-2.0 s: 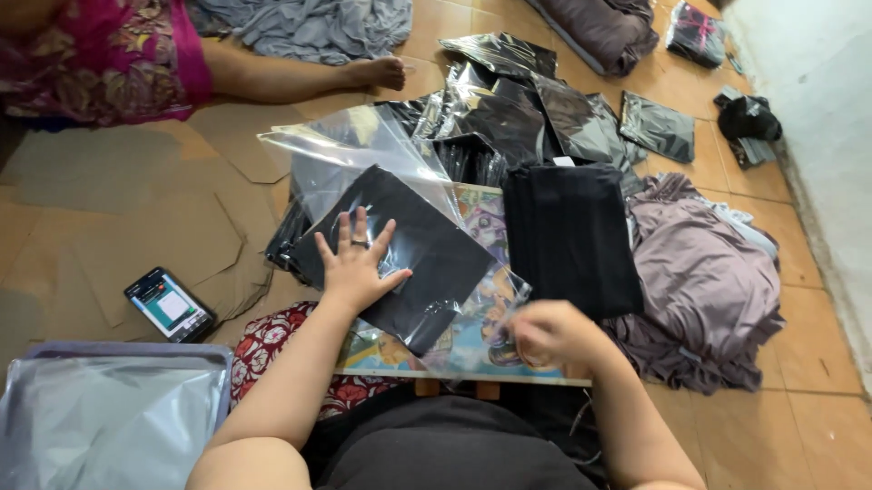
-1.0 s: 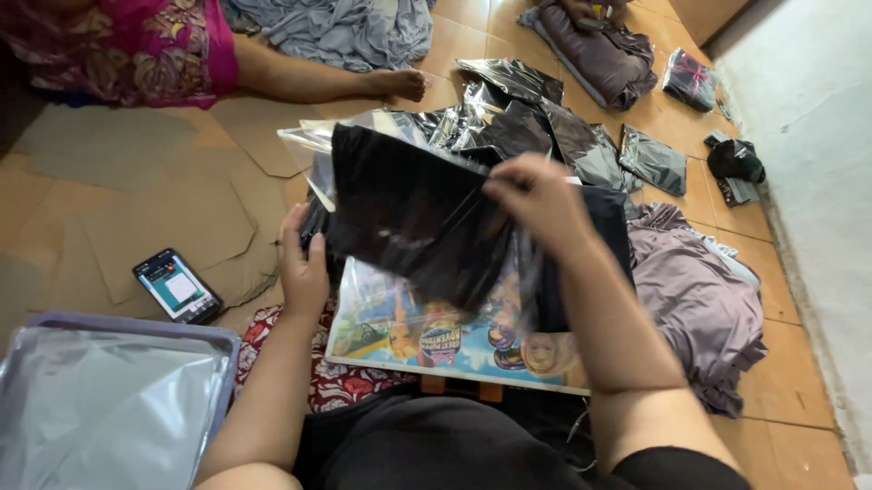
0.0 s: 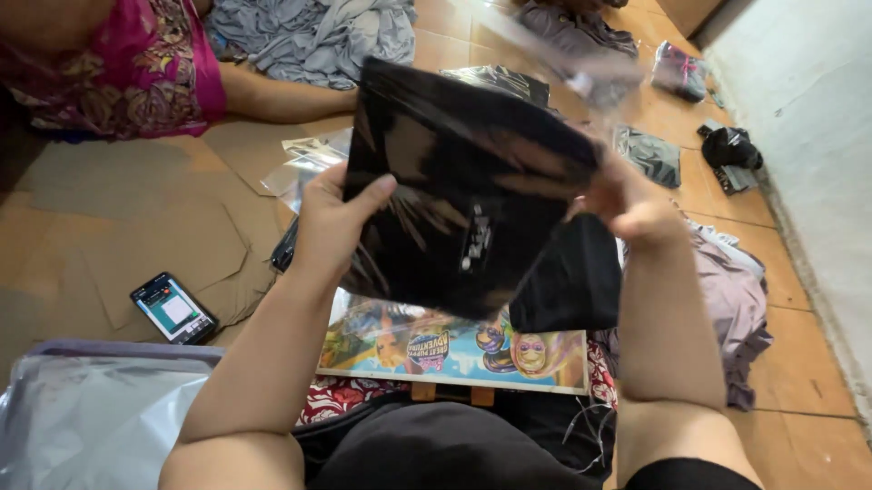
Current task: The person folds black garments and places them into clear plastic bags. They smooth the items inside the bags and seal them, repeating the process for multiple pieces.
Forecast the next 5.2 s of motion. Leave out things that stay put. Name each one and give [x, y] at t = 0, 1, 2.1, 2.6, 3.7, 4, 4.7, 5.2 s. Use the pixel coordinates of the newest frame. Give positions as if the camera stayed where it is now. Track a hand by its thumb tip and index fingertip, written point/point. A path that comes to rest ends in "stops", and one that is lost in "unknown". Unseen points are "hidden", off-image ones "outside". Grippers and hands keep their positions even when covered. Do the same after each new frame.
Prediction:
black garment packed in clear bag: [461, 191] [396, 231] [393, 216] [406, 226] [401, 234] stops
left hand: [391, 181]/[389, 167] [438, 277]/[443, 248] [447, 280]/[448, 232] [419, 265]/[430, 245] [373, 337]/[371, 334] [367, 337]/[362, 338] [348, 317]/[352, 318] [357, 306]/[354, 310]
right hand: [614, 231]/[545, 127] [477, 286]/[460, 278] [472, 361]/[482, 363] [679, 452]/[686, 458] [482, 306]/[477, 304] [479, 305]/[478, 303] [489, 293]/[480, 293] [481, 281]/[477, 288]

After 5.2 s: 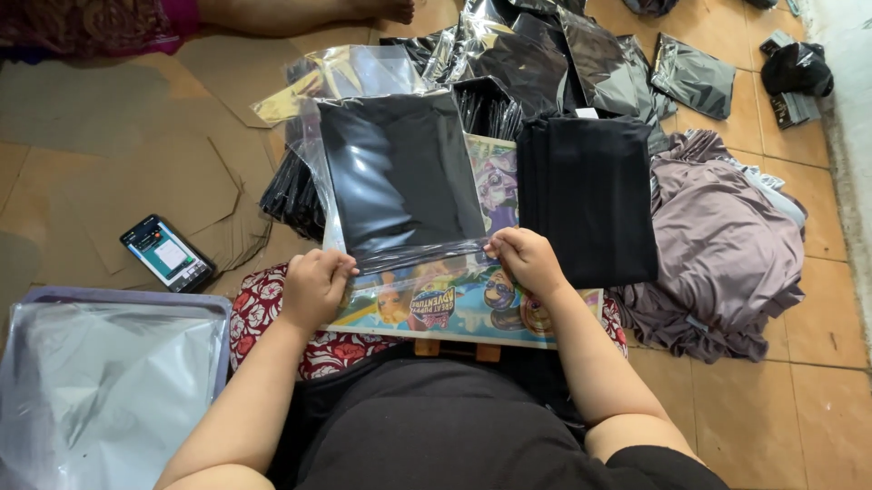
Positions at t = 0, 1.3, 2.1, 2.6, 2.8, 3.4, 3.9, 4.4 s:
black garment packed in clear bag: [401, 177] [398, 181] [399, 180] [399, 178] [397, 177] [399, 175] [394, 177] [400, 207]
left hand: [355, 263]/[352, 266] [362, 291]/[363, 289] [355, 267]/[357, 272] [347, 244]/[345, 258] [346, 245]/[341, 258] [343, 245]/[340, 221] [415, 244]/[397, 197] [420, 209]/[401, 163]
right hand: [493, 238]/[487, 245] [488, 233]/[483, 243] [489, 227]/[483, 239] [487, 225]/[488, 239] [487, 222]/[490, 233] [487, 219]/[486, 210] [432, 242]/[433, 202] [411, 228]/[411, 187]

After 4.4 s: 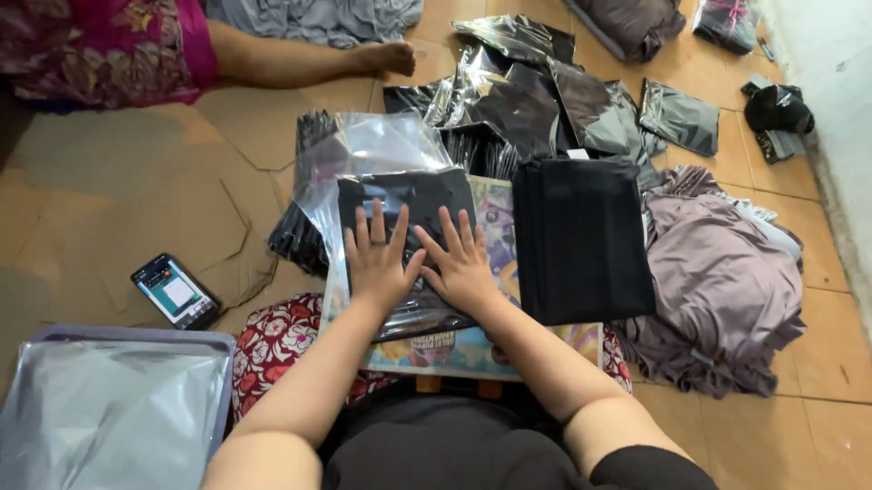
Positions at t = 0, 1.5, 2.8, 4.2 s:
black garment packed in clear bag: [406, 250] [411, 259] [441, 246] [434, 246]
left hand: [425, 252]/[407, 210] [360, 253]/[361, 248] [415, 250]/[406, 209] [369, 202]/[346, 169]
right hand: [416, 271]/[417, 232] [422, 334]/[423, 290] [472, 293]/[460, 286] [473, 294]/[461, 284]

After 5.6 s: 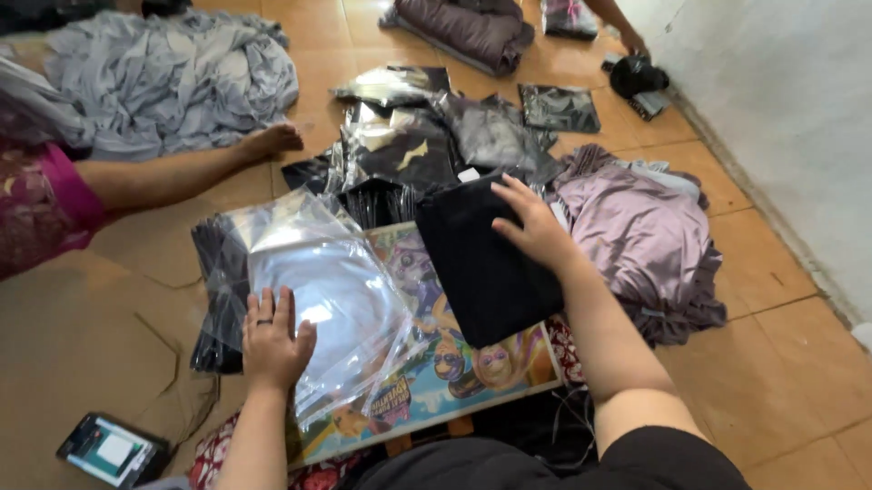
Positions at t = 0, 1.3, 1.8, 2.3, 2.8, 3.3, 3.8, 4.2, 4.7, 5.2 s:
folded black garment: [488, 259] [515, 247] [519, 255] [535, 254] [533, 253] [525, 312] [534, 354] [527, 365] [513, 386] [513, 361]
left hand: [310, 324]/[286, 290] [467, 261]/[447, 255] [489, 279]/[456, 247] [507, 264]/[492, 230] [519, 272]/[495, 242] [522, 355]/[512, 305] [465, 305]/[392, 249] [480, 326]/[457, 283] [483, 307]/[481, 314] [472, 330]/[472, 284]
right hand: [494, 222]/[492, 186] [547, 235]/[557, 194] [554, 246]/[530, 223] [515, 223]/[508, 226] [533, 236]/[536, 240] [523, 313]/[519, 289] [542, 310]/[538, 303] [533, 313]/[531, 307] [510, 334]/[502, 325] [528, 299]/[520, 283]

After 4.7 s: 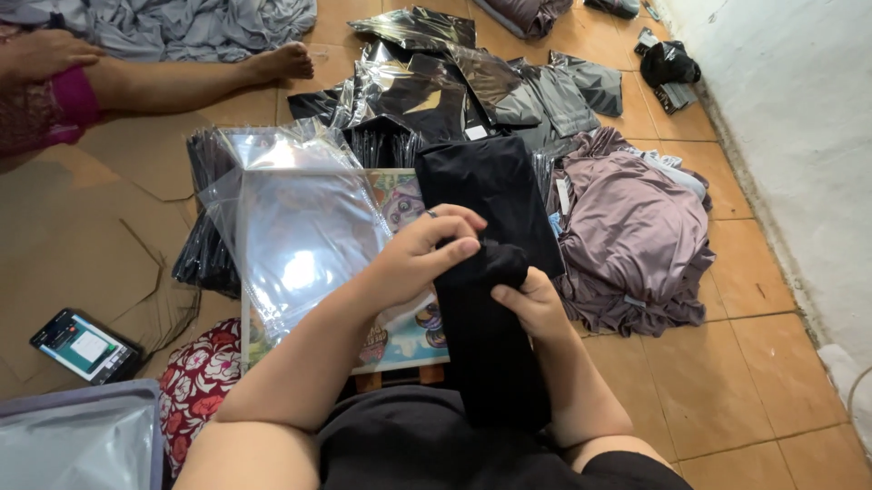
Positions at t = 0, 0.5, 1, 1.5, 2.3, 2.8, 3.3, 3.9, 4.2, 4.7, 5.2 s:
folded black garment: [493, 327] [497, 306] [488, 306] [537, 289] [517, 306] [489, 321] [456, 329] [427, 333] [395, 291] [375, 277] [360, 276]
clear plastic bag: [305, 248] [305, 248] [305, 248] [328, 249] [329, 228] [322, 230] [319, 224] [348, 216] [371, 222] [365, 211] [338, 222]
left hand: [477, 243]/[473, 253] [461, 271]/[469, 226] [445, 247]/[462, 229] [338, 283]/[336, 273] [369, 288]/[360, 284] [356, 277]/[358, 281] [359, 268]/[359, 262] [416, 281]/[411, 285] [452, 316]/[441, 324] [354, 280]/[325, 244] [301, 264]/[319, 260]
right hand: [497, 288]/[490, 277] [521, 255]/[516, 238] [502, 258]/[497, 243] [547, 223]/[534, 222] [480, 248]/[463, 243] [446, 263]/[431, 265] [408, 275]/[401, 274] [409, 254]/[405, 261] [403, 234]/[401, 232] [378, 212]/[382, 218] [322, 211]/[331, 188]

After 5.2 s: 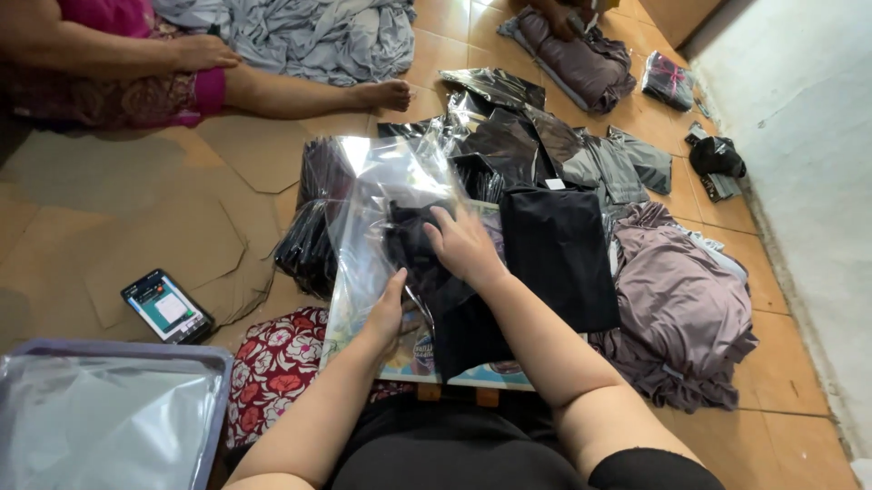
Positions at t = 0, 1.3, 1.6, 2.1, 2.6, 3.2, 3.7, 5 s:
folded black garment: [447, 289] [451, 289] [444, 285] [449, 290] [445, 296] [445, 310] [441, 308] [419, 247]
clear plastic bag: [422, 238] [430, 247] [424, 243] [446, 238] [443, 244] [453, 256] [444, 256] [418, 229]
left hand: [408, 266]/[410, 267] [389, 278]/[394, 270] [394, 271]/[394, 266] [385, 272]/[381, 261] [394, 308]/[391, 307] [383, 332]/[392, 340] [378, 344]/[378, 353] [356, 300]/[359, 304]
right hand: [426, 224]/[433, 207] [419, 285]/[409, 253] [386, 260]/[379, 229] [475, 331]/[471, 332] [496, 299]/[490, 289] [500, 341]/[498, 348] [500, 347]/[487, 342] [473, 295]/[471, 291]

